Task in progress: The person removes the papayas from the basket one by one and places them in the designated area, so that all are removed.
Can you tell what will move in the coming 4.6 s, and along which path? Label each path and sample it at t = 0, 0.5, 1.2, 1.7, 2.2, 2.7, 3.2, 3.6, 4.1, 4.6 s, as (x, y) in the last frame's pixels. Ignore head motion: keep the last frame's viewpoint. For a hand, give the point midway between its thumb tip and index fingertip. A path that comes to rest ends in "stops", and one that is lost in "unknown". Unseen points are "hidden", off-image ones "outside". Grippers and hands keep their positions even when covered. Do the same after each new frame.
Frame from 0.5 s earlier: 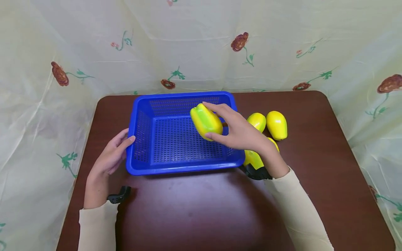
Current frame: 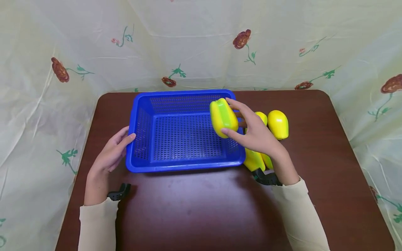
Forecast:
yellow-green papaya: (224, 118) (237, 118) (258, 120) (269, 123) (282, 129) (293, 139) (295, 146) (296, 150) (293, 153) (291, 153)
right hand: (223, 116) (238, 115) (260, 118) (272, 121) (287, 130) (297, 139) (299, 146) (298, 148) (297, 151) (296, 152)

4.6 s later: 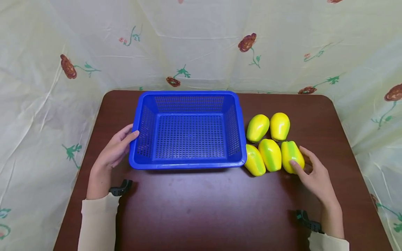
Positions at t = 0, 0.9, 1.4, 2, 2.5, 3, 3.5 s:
right hand: (297, 156) (303, 155) (309, 154) (308, 155) (308, 153) (307, 153) (308, 144)

